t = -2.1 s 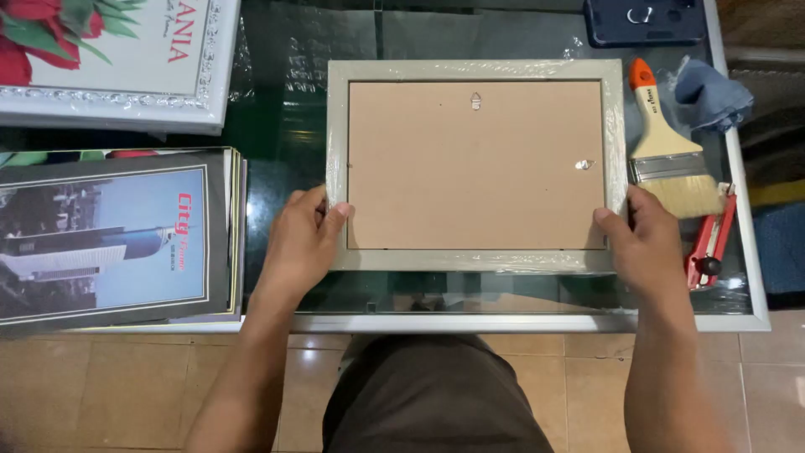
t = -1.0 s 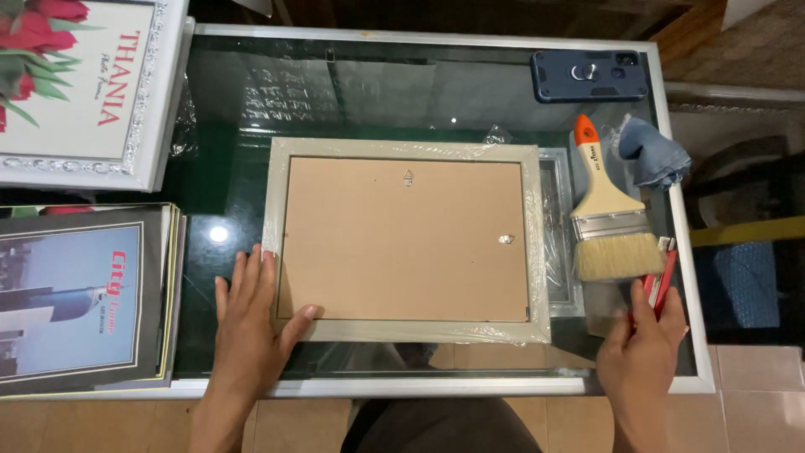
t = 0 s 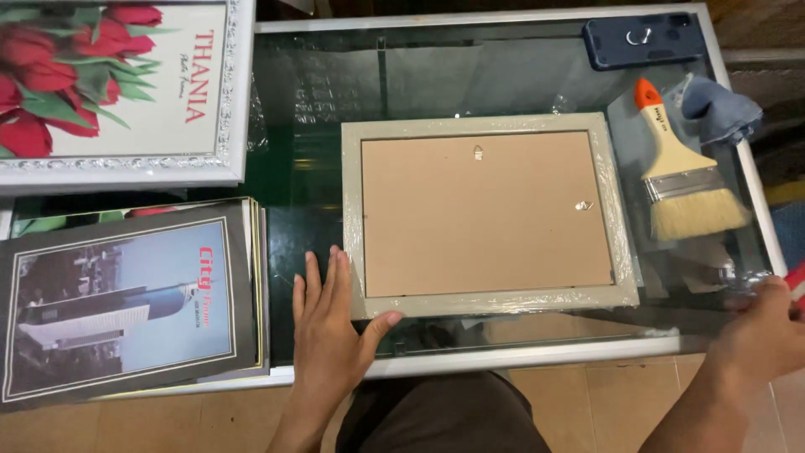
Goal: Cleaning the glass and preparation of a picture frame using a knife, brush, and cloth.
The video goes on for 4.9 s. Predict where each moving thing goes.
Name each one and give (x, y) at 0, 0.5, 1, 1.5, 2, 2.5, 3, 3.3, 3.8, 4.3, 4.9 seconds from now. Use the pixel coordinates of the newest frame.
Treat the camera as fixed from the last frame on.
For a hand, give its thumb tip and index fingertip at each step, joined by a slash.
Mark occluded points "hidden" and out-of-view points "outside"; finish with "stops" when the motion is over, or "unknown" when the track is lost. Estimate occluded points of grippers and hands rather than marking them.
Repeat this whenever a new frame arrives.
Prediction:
red utility knife: (794, 278) (422, 205) (401, 205) (467, 198) (401, 164) (587, 150) (621, 161) (636, 235) (591, 241) (394, 168) (425, 294)
left hand: (397, 317)/(341, 254) (398, 320)/(345, 257) (401, 320)/(346, 256) (408, 323)/(353, 257) (407, 320)/(344, 257) (405, 316)/(340, 253) (405, 320)/(343, 253) (403, 320)/(340, 253) (409, 321)/(337, 255) (413, 326)/(344, 258) (408, 321)/(340, 253)
right hand: (766, 282)/(753, 294) (438, 231)/(424, 187) (419, 230)/(401, 193) (479, 229)/(474, 189) (430, 177)/(404, 165) (639, 172)/(588, 150) (640, 186)/(618, 163) (663, 263)/(639, 228) (614, 267)/(597, 219) (403, 178)/(394, 157) (458, 303)/(426, 279)

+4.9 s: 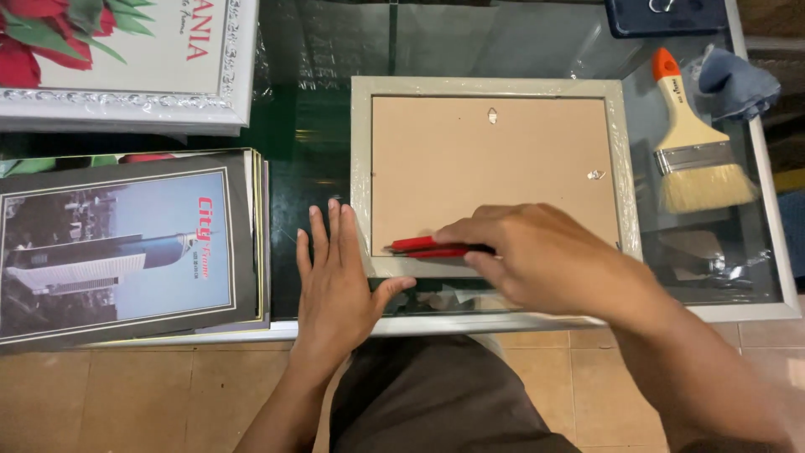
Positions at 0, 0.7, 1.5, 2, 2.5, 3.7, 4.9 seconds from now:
red utility knife: (435, 248) (681, 239) (409, 113) (408, 259) (434, 116) (656, 116) (675, 240)
right hand: (468, 259)/(435, 235) (733, 241)/(681, 229) (426, 116)/(420, 104) (425, 282)/(410, 252) (469, 135)/(444, 111) (681, 138)/(665, 107) (702, 240)/(674, 251)

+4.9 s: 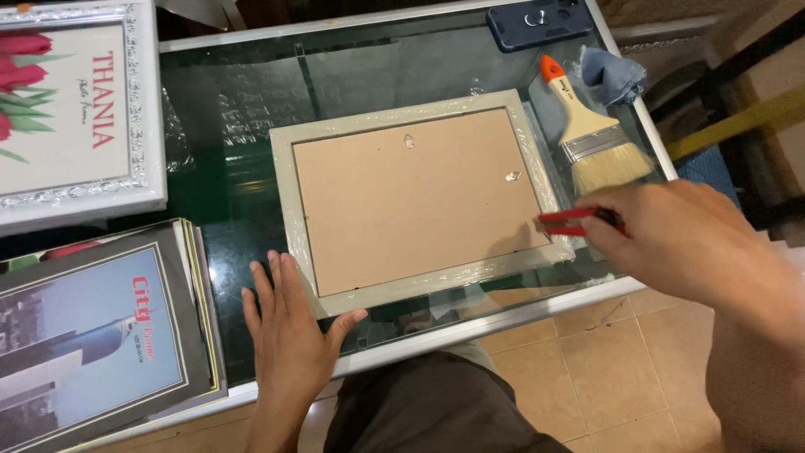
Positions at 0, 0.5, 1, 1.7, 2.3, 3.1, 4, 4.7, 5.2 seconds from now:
red utility knife: (579, 223) (321, 143) (298, 150) (311, 251) (315, 273) (483, 237) (443, 165) (333, 145) (336, 212)
right hand: (597, 219)/(582, 232) (337, 113)/(334, 137) (309, 114)/(313, 137) (316, 222)/(325, 241) (321, 256)/(339, 266) (495, 219)/(485, 236) (462, 162)/(449, 151) (354, 162)/(341, 117) (355, 234)/(337, 194)

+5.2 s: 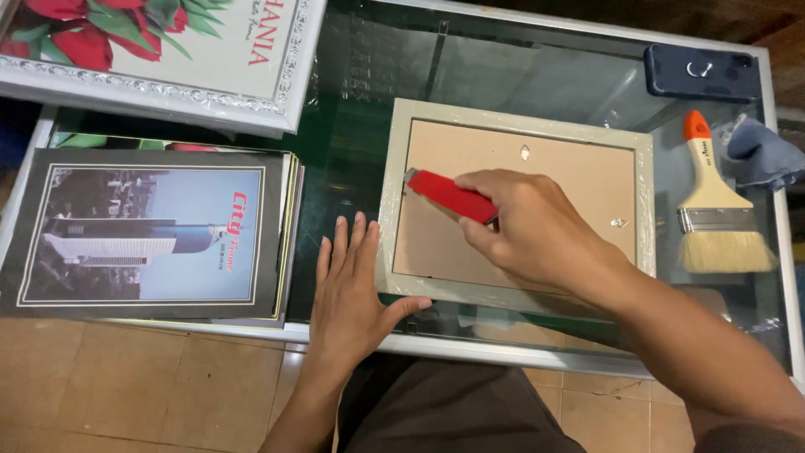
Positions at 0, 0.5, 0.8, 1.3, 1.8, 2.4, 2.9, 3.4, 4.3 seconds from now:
red utility knife: (453, 196) (465, 261) (570, 259) (729, 283) (740, 178) (747, 226) (758, 296) (461, 127) (728, 146)
right hand: (465, 223)/(458, 179) (503, 276)/(458, 258) (601, 268)/(558, 263) (759, 292)/(697, 285) (725, 199)/(714, 171) (733, 249)/(715, 227) (743, 317)/(713, 294) (487, 125)/(447, 124) (751, 151)/(702, 137)

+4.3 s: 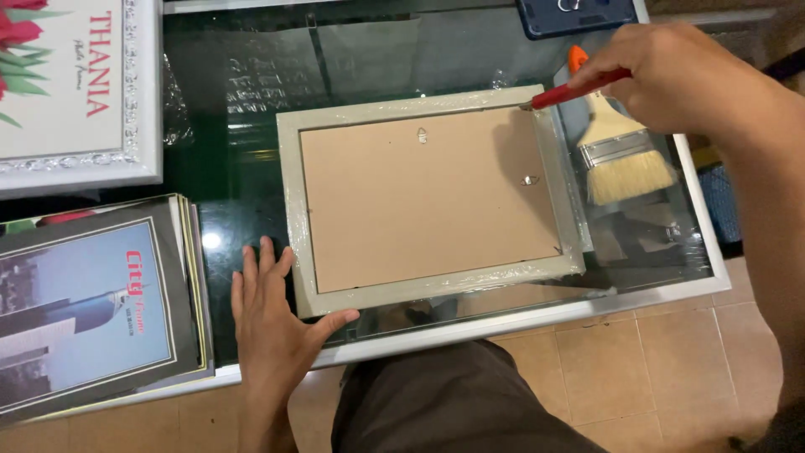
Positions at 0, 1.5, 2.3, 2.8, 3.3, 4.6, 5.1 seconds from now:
red utility knife: (575, 89) (562, 128) stops
left hand: (357, 311)/(285, 249) (357, 319)/(288, 250) (345, 141)/(342, 134) (342, 140)/(339, 136) (281, 145)/(275, 153) (346, 287)/(345, 291) (344, 289)/(338, 296)
right hand: (619, 82)/(575, 79) (553, 220)/(550, 194) (481, 119)/(484, 115) (481, 118)/(484, 116) (558, 114)/(554, 122) (527, 267)/(523, 265) (527, 265)/(531, 266)

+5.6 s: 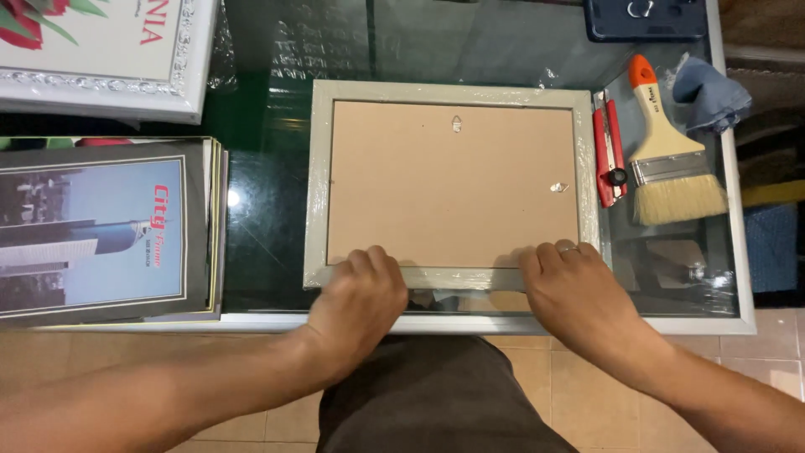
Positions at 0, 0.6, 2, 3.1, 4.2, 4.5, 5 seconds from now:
brown backing board: (454, 184) (454, 184) (454, 184) (453, 190) (505, 77) outside outside
left hand: (357, 275)/(369, 298) (311, 196)/(319, 197) (383, 115)/(375, 112) (379, 112)/(374, 111) (345, 106)/(360, 99) (337, 28)/(333, 6) (353, 22)/(342, 21)
right hand: (569, 280)/(541, 277) (588, 189)/(598, 195) (529, 122)/(536, 118) (564, 189)/(575, 204) (664, 98)/(696, 59) (643, 93)/(707, 33) (575, 115)/(582, 83)

